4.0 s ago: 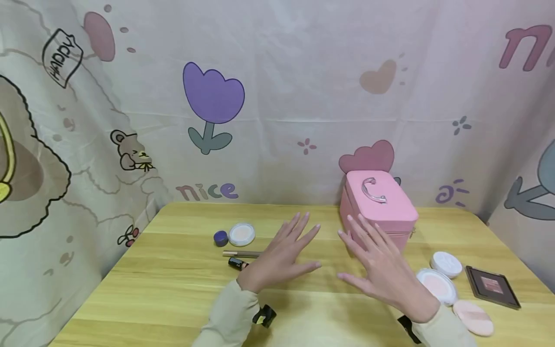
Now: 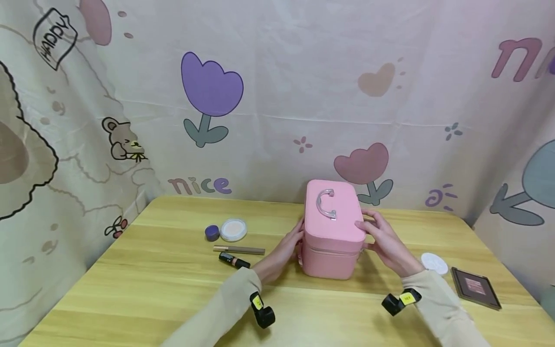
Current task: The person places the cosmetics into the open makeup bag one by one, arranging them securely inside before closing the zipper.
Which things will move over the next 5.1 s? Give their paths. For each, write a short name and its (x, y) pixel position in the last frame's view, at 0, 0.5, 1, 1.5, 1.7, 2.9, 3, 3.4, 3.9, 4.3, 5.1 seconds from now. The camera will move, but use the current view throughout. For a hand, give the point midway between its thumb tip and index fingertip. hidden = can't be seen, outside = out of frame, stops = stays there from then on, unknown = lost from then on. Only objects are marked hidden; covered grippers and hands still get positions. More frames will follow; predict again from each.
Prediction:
pink makeup case: (332, 229) (319, 238) (316, 240) (314, 236) (313, 233) (311, 234) (311, 234) (310, 234) (309, 235) (311, 235) (314, 236)
left hand: (299, 225) (285, 237) (281, 237) stops
right hand: (354, 217) (343, 227) (339, 226) (338, 222) (337, 222) (288, 244) (287, 244) (289, 242) (303, 224) (338, 209) unknown

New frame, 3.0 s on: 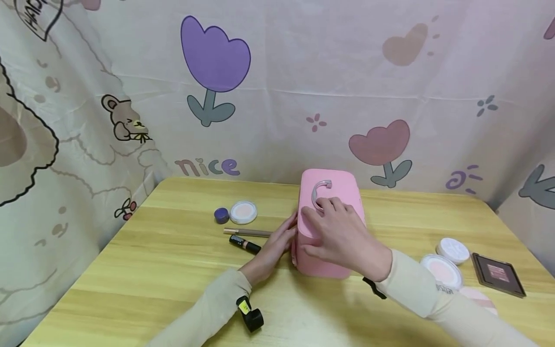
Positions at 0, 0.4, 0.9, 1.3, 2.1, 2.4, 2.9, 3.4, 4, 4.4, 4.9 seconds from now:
pink makeup case: (329, 225) (329, 224) (329, 225) (332, 226) (331, 228) (328, 222) (328, 224) (338, 226) (341, 226) stops
right hand: (301, 232) (303, 230) (319, 212) (358, 197) unknown

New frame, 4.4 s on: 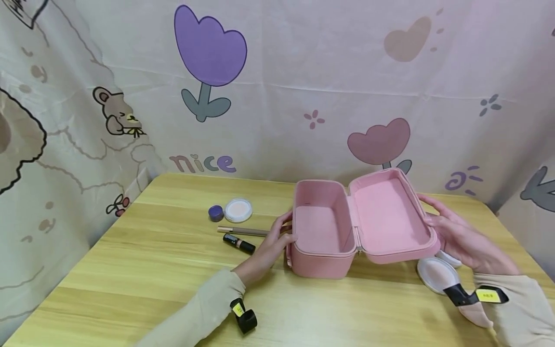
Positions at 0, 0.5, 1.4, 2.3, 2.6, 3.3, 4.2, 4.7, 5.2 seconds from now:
small clear round powder compact: (238, 210) (238, 210) (238, 210) (238, 210) (238, 210) (239, 211) (241, 210) (259, 213) (283, 214)
left hand: (289, 224) (289, 222) (247, 186) (232, 194) (233, 200) (235, 209) (239, 208) (258, 212) (281, 216)

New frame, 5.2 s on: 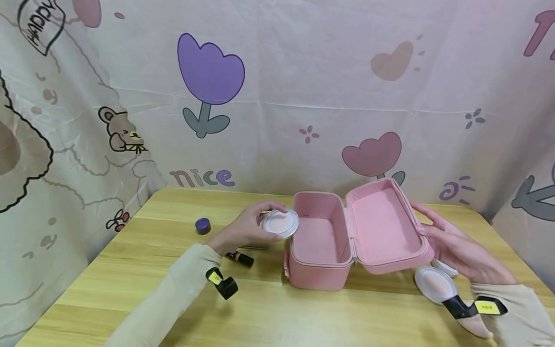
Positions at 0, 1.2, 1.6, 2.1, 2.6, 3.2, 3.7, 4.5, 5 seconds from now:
small clear round powder compact: (280, 224) (317, 232) (325, 237) (327, 245) (321, 257) stops
left hand: (279, 226) (318, 231) (327, 242) (332, 243) unknown

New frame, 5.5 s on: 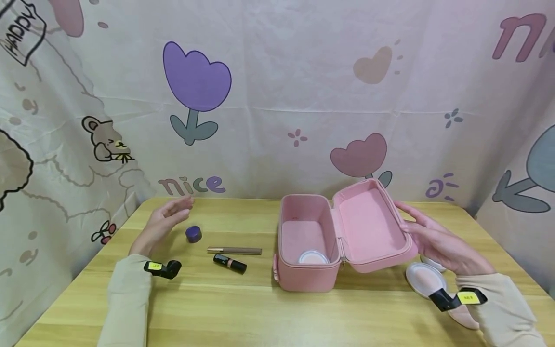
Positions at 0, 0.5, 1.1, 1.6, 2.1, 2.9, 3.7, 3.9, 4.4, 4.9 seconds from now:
small purple jar: (193, 234) (193, 234) (193, 234) (195, 230) (203, 221) (246, 230) (273, 232) (278, 235) (284, 237) (288, 237)
left hand: (182, 204) (184, 222) (188, 229) (190, 226) (193, 215) (239, 227) (269, 232) (274, 235) (282, 237) (286, 238)

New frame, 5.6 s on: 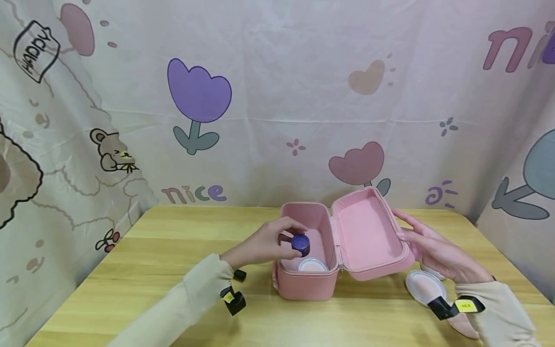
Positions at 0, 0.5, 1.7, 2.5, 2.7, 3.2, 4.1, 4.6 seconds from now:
small purple jar: (300, 245) (313, 250) hidden (313, 262) stops
left hand: (298, 245) (311, 252) (321, 256) (323, 246) (326, 249) (319, 238) (253, 203) (234, 216)

